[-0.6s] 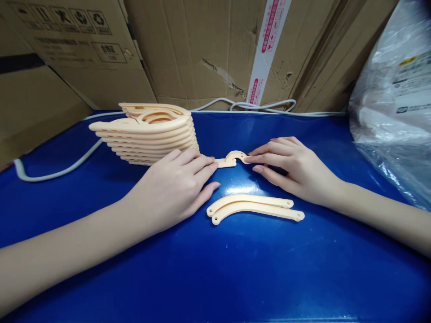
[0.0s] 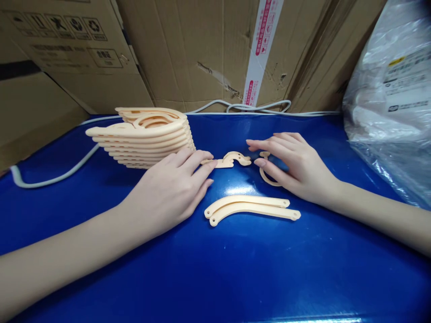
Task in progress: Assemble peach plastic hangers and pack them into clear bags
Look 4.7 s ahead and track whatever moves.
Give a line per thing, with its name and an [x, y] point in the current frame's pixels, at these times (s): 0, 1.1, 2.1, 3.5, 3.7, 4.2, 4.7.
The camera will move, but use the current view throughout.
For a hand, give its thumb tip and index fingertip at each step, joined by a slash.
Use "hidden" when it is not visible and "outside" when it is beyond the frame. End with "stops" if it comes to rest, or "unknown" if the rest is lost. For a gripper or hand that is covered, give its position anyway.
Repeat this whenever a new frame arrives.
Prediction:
peach plastic hanger hook: [265, 178] [267, 177] [283, 142] [269, 147] [271, 146] [276, 140] [270, 143]
peach plastic hanger arm: [253, 208] [254, 208] [274, 221] [221, 202] [160, 179] [164, 176] [223, 180]
left hand: [210, 179]/[217, 164] [227, 210]/[223, 214] [224, 193]/[223, 193] [220, 204]/[209, 212] [235, 208]/[217, 211] [238, 184]/[234, 189] [222, 188]/[219, 197]
right hand: [257, 162]/[246, 147] [273, 161]/[264, 160] [262, 165]/[264, 168] [259, 174]/[254, 171] [259, 171]/[254, 165] [263, 166]/[262, 164] [261, 169]/[254, 155]

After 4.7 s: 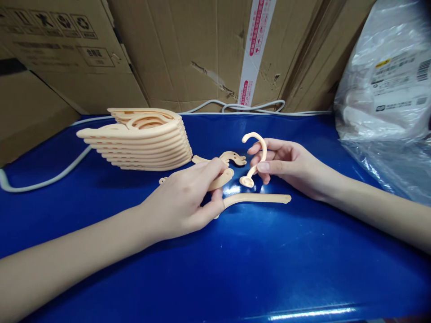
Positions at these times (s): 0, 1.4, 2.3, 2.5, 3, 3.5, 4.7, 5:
peach plastic hanger arm: [219, 180] [236, 184] [236, 184] [237, 183] [233, 183] stops
left hand: [217, 188]/[214, 198] [229, 193]/[238, 187] [224, 189]/[236, 178] [224, 189]/[234, 178] [227, 189]/[230, 180] [228, 186]/[231, 181] [216, 192]/[228, 184] [217, 191]/[228, 185]
right hand: [254, 169]/[248, 155] [254, 168]/[242, 142] [254, 169]/[242, 138] [252, 169]/[243, 137] [253, 166]/[244, 130] [258, 158]/[246, 130] [258, 158]/[243, 134] [257, 158]/[242, 134]

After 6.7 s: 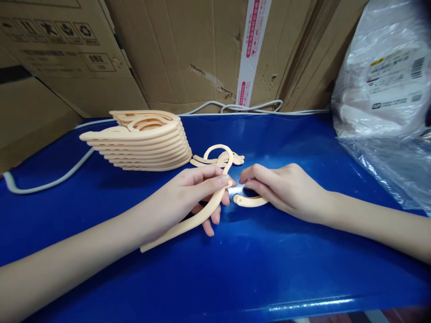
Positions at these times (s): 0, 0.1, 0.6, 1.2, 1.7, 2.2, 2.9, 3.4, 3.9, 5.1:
peach plastic hanger hook: [229, 153] [230, 153] [232, 157] [229, 156] [232, 155] [233, 155] [238, 163] [238, 166] [230, 163] [250, 159]
peach plastic hanger arm: [189, 225] [189, 225] [187, 226] [187, 227] [188, 226] [192, 222] [197, 222] [196, 223] [203, 222] [254, 185]
peach plastic hanger arm: [255, 202] [246, 194] [244, 191] [241, 196] [243, 196] [243, 195] [254, 190] [251, 175] [241, 166] [252, 147]
left hand: [237, 180]/[232, 196] [236, 180]/[232, 194] [234, 180]/[243, 181] [233, 183]/[240, 183] [232, 185]/[240, 183] [236, 186]/[239, 201] [235, 193]/[235, 212] [236, 195]/[234, 212] [235, 197]/[235, 215] [225, 185]/[223, 171]
right hand: [248, 185]/[245, 186] [244, 198]/[248, 189] [243, 198]/[245, 196] [240, 204]/[250, 200] [240, 203]/[252, 200] [242, 202]/[246, 198] [237, 201]/[246, 189] [236, 199]/[241, 168] [239, 204]/[231, 181] [263, 156]/[255, 157]

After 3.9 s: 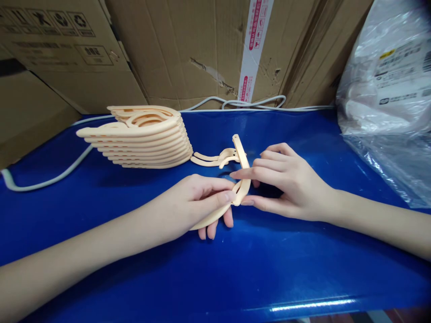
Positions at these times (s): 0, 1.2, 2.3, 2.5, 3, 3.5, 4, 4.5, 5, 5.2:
peach plastic hanger clip piece: [220, 160] [228, 155] [210, 175] [205, 176] [205, 179] [203, 177] [211, 174] [218, 171] [225, 176] [223, 183]
peach plastic hanger hook: [233, 160] [253, 156] [255, 158] [255, 159] [252, 158] [249, 156] [253, 154] [255, 155] stops
peach plastic hanger arm: [205, 222] [257, 182] [260, 181] [260, 181] [255, 181] [238, 181] [237, 185] [248, 181] [244, 182] [243, 185]
peach plastic hanger arm: [244, 163] [255, 143] [254, 150] [254, 151] [250, 151] [259, 151] [262, 143] [264, 146] [264, 139] [265, 141]
left hand: [238, 195]/[238, 214] [227, 183]/[225, 169] [227, 195]/[216, 173] [225, 193]/[219, 175] [201, 193]/[192, 190] [182, 186]/[186, 187] [193, 180]/[194, 177] [219, 180]/[215, 178] [222, 183]/[220, 189] [228, 191]/[212, 194]
right hand: [242, 202]/[234, 179] [266, 153]/[259, 154] [261, 152]/[255, 154] [264, 153]/[255, 153] [245, 181]/[245, 176] [244, 186]/[242, 182] [246, 190]/[244, 185] [249, 187]/[247, 183] [247, 186]/[247, 180] [247, 190]/[244, 182]

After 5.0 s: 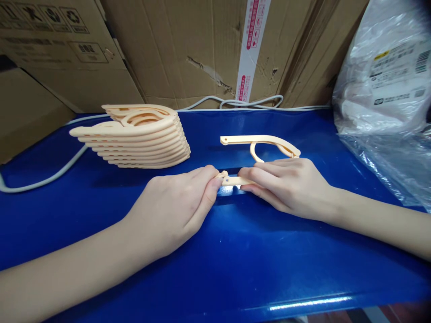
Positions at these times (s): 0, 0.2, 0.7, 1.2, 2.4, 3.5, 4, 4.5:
peach plastic hanger clip piece: [222, 176] [220, 183] [220, 186] [217, 184] [216, 184] [217, 187] [215, 191] [214, 189]
peach plastic hanger hook: [253, 152] [254, 154] [252, 155] [251, 156] [250, 157] [247, 164] [248, 161] [250, 158]
peach plastic hanger arm: [261, 138] [262, 140] [261, 142] [260, 144] [259, 146] [254, 156] [257, 151] [258, 146]
left hand: [219, 183]/[217, 189] [225, 191]/[209, 194] [224, 190]/[203, 197] [222, 190]/[201, 196] [220, 189]/[197, 197] [223, 191]/[197, 195] [223, 191]/[201, 198] [224, 194]/[202, 202]
right hand: [245, 186]/[244, 179] [244, 189]/[242, 182] [244, 191]/[241, 182] [245, 191]/[241, 184] [244, 192]/[243, 186] [244, 195]/[236, 188] [244, 193]/[236, 185] [245, 194]/[240, 185]

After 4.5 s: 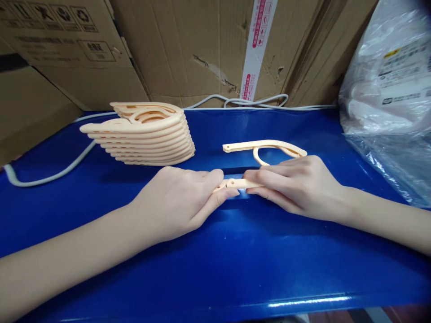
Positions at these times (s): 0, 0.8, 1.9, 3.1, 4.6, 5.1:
peach plastic hanger clip piece: [220, 186] [197, 173] stops
peach plastic hanger arm: [248, 183] [255, 183] [248, 192] [245, 195] stops
peach plastic hanger arm: [265, 144] [271, 135] [265, 139] [264, 146] [262, 149] [262, 150]
left hand: [231, 190]/[208, 198] [227, 174]/[211, 204] [229, 186]/[212, 211] [231, 199]/[206, 198] [224, 197]/[207, 201] [224, 195]/[209, 202]
right hand: [251, 191]/[246, 183] [254, 195]/[255, 181] [252, 199]/[251, 188] [251, 202]/[253, 195] [247, 197]/[254, 195] [247, 198]/[257, 197]

